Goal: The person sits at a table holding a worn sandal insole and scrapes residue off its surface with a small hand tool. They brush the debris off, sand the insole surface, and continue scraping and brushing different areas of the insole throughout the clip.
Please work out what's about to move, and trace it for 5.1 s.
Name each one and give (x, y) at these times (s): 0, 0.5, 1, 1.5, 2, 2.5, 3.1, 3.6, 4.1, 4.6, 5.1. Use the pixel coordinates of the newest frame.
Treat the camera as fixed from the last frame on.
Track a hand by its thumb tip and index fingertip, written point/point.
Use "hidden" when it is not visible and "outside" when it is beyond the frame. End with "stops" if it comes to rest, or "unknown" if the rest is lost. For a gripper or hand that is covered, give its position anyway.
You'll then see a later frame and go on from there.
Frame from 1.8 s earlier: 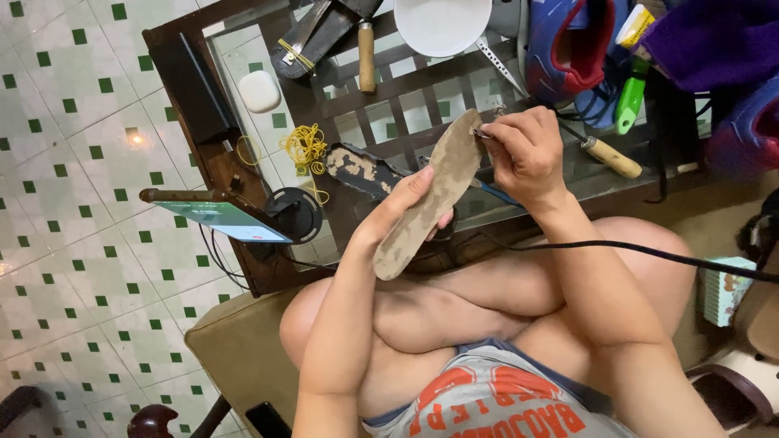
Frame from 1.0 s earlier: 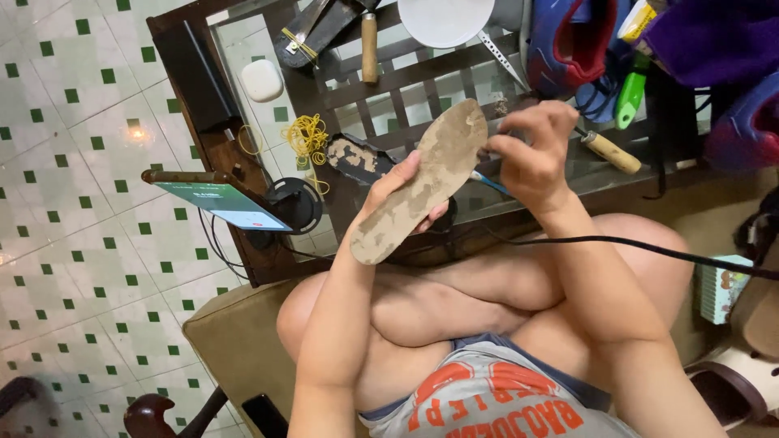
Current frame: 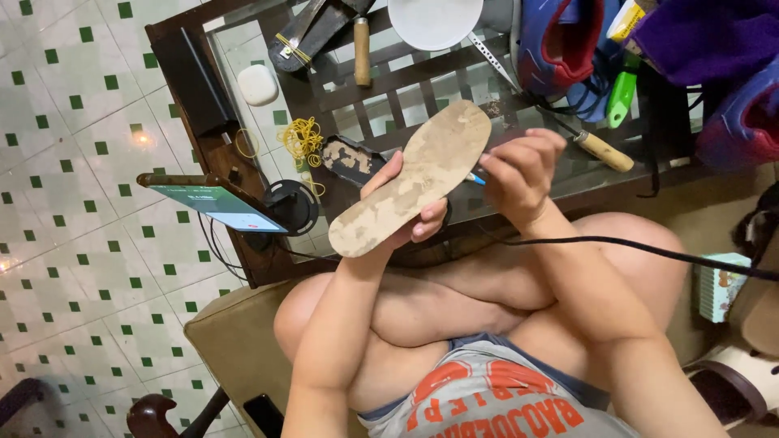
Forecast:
worn tan insole: (414, 181) (413, 180) (414, 178) (413, 179) (417, 179) (432, 188) (436, 215) (442, 202) stops
dark red sandpaper piece: (505, 140) (505, 140) (488, 156) (486, 148) (486, 148) (514, 109) (483, 146) (482, 146) (485, 138) (469, 145) (475, 145)
left hand: (390, 147)/(447, 168) (392, 148)/(444, 168) (391, 146)/(446, 165) (390, 149)/(445, 166) (390, 149)/(449, 169) (410, 160)/(454, 189) (451, 196)/(469, 148) (473, 210)/(464, 132) (466, 209)/(462, 132) (463, 213)/(461, 137) (460, 210)/(460, 134)
right hand: (486, 156)/(478, 160) (491, 155)/(477, 156) (469, 173)/(461, 177) (485, 145)/(482, 140) (495, 143)/(488, 143) (514, 108)/(514, 103) (481, 154)/(478, 149) (478, 143)/(470, 136) (491, 144)/(482, 132) (474, 150)/(469, 139) (480, 151)/(476, 137)

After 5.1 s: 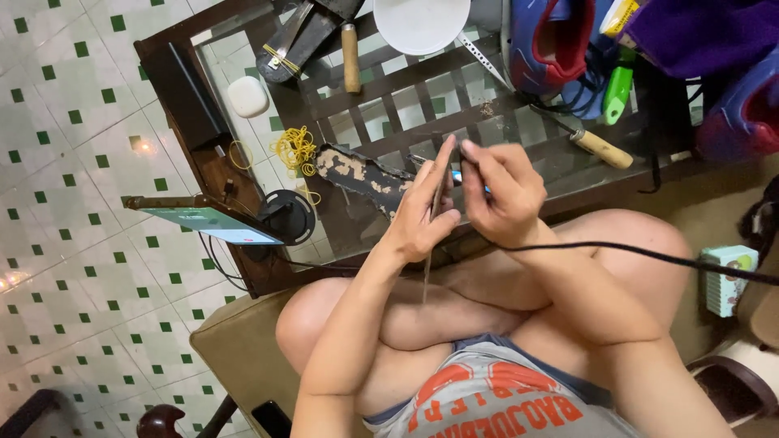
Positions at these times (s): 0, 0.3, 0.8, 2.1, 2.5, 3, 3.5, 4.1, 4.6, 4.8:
worn tan insole: (435, 213) (434, 214) (412, 229) (416, 230) (418, 232) (421, 235) (418, 235) (411, 233) stops
dark red sandpaper piece: (465, 153) (458, 142) (485, 144) (472, 129) (462, 147) (474, 131) (458, 143) (443, 172) (450, 155) (452, 146)
left hand: (454, 217)/(451, 141) (454, 219)/(450, 145) (416, 203)/(447, 139) (380, 156)/(463, 176) (382, 155)/(466, 189) (390, 167)/(467, 196) (382, 169)/(459, 192) (382, 151)/(461, 169) (376, 156)/(463, 194) (376, 158)/(459, 191)
right hand: (470, 159)/(465, 145) (464, 151)/(455, 138) (471, 164)/(458, 162) (443, 202)/(447, 155) (467, 142)/(452, 142) (446, 175)/(446, 152) (445, 165)/(431, 165) (424, 256)/(416, 209) (430, 194)/(421, 179) (439, 173)/(431, 162)

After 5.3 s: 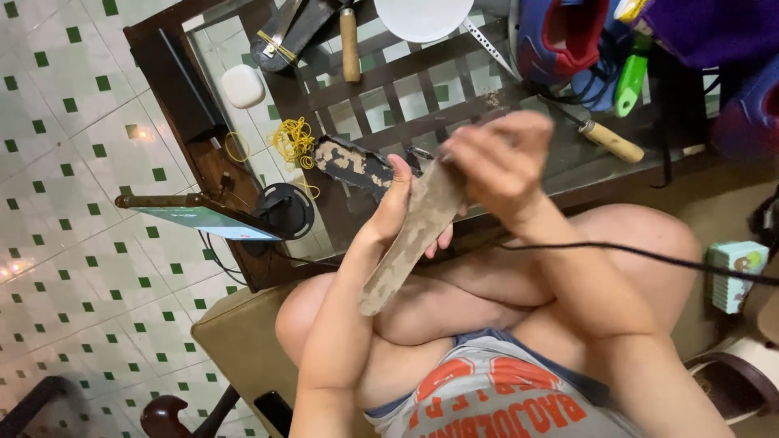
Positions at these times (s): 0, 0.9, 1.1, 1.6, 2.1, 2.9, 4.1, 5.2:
worn tan insole: (413, 229) (417, 229) (419, 232) (417, 239) (420, 232) (417, 223) (420, 224) (385, 199)
dark red sandpaper piece: (475, 127) (443, 174) (470, 134) (477, 128) (474, 131) (470, 129) (467, 130) (497, 142)
blue and white toothbrush: (471, 175) (471, 175) (471, 175) (471, 175) (471, 175) (471, 175) (471, 175) (485, 142)
left hand: (382, 154)/(468, 185) (438, 229)/(449, 210) (443, 229)/(455, 208) (435, 228)/(454, 220) (436, 218)/(466, 199) (431, 212)/(459, 205) (434, 215)/(459, 208) (395, 174)/(427, 161)
right hand: (457, 162)/(442, 145) (438, 160)/(434, 163) (454, 147)/(444, 159) (445, 176)/(439, 176) (466, 149)/(449, 152) (487, 115)/(473, 120) (482, 118)/(472, 121) (490, 153)/(503, 161)

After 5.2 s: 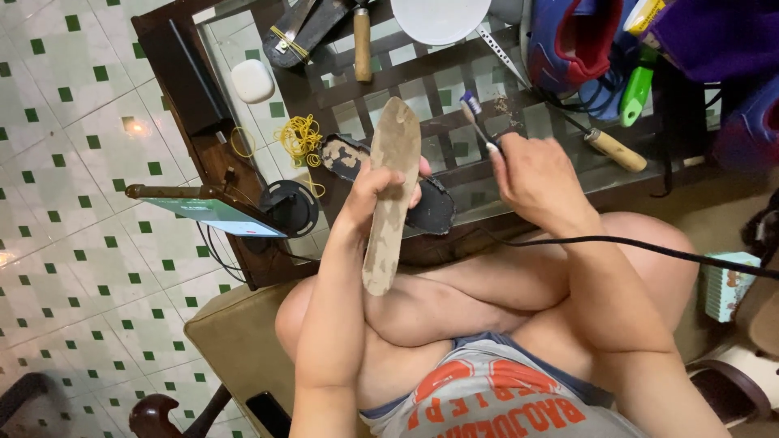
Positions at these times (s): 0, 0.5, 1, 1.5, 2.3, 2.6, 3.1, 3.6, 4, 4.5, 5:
worn tan insole: (391, 197) (400, 208) (404, 206) (399, 206) (388, 198) (384, 195) (390, 195) (402, 196) stops
blue and white toothbrush: (491, 144) (453, 162) (464, 149) (447, 175) (464, 160) (463, 166) (455, 146) (442, 174) (448, 170) (480, 136) (461, 152)
left hand: (402, 173)/(433, 161) (410, 202)/(432, 160) (413, 198)/(439, 162) (407, 196)/(429, 159) (400, 187)/(410, 120) (397, 178)/(408, 135) (341, 129)/(432, 139) (354, 135)/(440, 149) (377, 136)/(435, 154) (385, 135)/(433, 146) (384, 131)/(437, 152)
right hand: (495, 154)/(508, 163) (463, 161)/(459, 174) (473, 154)/(465, 157) (457, 177)/(450, 177) (474, 160)/(471, 167) (473, 166)/(466, 171) (467, 151)/(465, 150) (453, 177)/(449, 177) (459, 176)/(454, 173) (488, 142)/(483, 142) (470, 158)/(465, 157)

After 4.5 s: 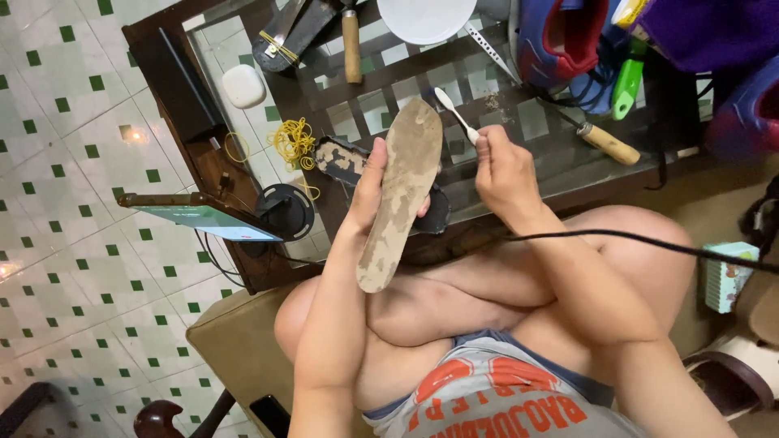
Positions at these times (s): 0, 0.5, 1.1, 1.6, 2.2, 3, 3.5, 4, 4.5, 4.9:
worn tan insole: (399, 196) (400, 193) (401, 191) (409, 190) (413, 191) (414, 194) (409, 190) (393, 176) (395, 179) (403, 193)
dark red sandpaper piece: (502, 141) (502, 141) (502, 141) (502, 141) (502, 141) (502, 141) (502, 141) (502, 141) (500, 137) (491, 127)
blue and white toothbrush: (473, 135) (455, 151) (486, 128) (497, 125) (480, 159) (470, 137) (489, 121) (435, 173) (448, 186) (448, 186)
left hand: (377, 136)/(426, 146) (377, 133)/(430, 152) (369, 140)/(416, 149) (415, 167)/(411, 143) (429, 179)/(424, 138) (427, 186)/(423, 133) (413, 180)/(409, 133) (390, 173)/(389, 143) (391, 174)/(393, 142) (397, 176)/(428, 149)
right hand: (481, 141)/(477, 141) (464, 157)/(458, 156) (494, 130)/(488, 132) (506, 128)/(507, 140) (485, 160)/(494, 166) (473, 144)/(478, 144) (490, 126)/(490, 127) (442, 171)/(446, 152) (503, 147)/(512, 144) (496, 127)/(503, 132)

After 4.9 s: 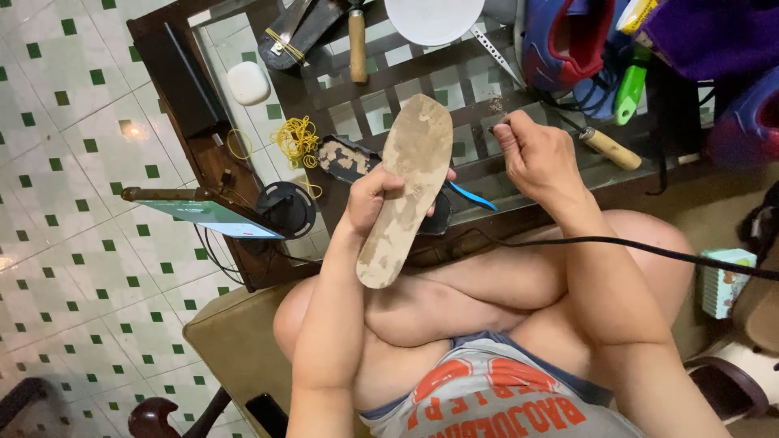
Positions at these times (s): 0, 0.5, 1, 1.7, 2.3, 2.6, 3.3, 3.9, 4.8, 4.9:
worn tan insole: (407, 192) (410, 195) (413, 199) (417, 210) (423, 212) (427, 214) (427, 217) (429, 215) (420, 197) (420, 197)
dark red sandpaper piece: (500, 127) (463, 172) (445, 191) (460, 177) (485, 135) (486, 141) (483, 144) (483, 142) (460, 183) (469, 162)
left hand: (401, 174)/(433, 148) (375, 141)/(439, 162) (389, 143)/(438, 177) (400, 162)/(453, 171) (406, 163)/(459, 168) (408, 167)/(463, 177) (412, 170)/(463, 176) (416, 165)/(470, 189) (391, 149)/(452, 168) (392, 146)/(456, 163)
right hand: (501, 128)/(508, 133) (454, 171)/(444, 184) (423, 209)/(427, 210) (421, 222)/(426, 211) (480, 138)/(468, 137) (481, 137)/(455, 143) (466, 159)/(449, 158) (471, 152)/(448, 152) (440, 199)/(436, 196) (448, 178)/(450, 167)

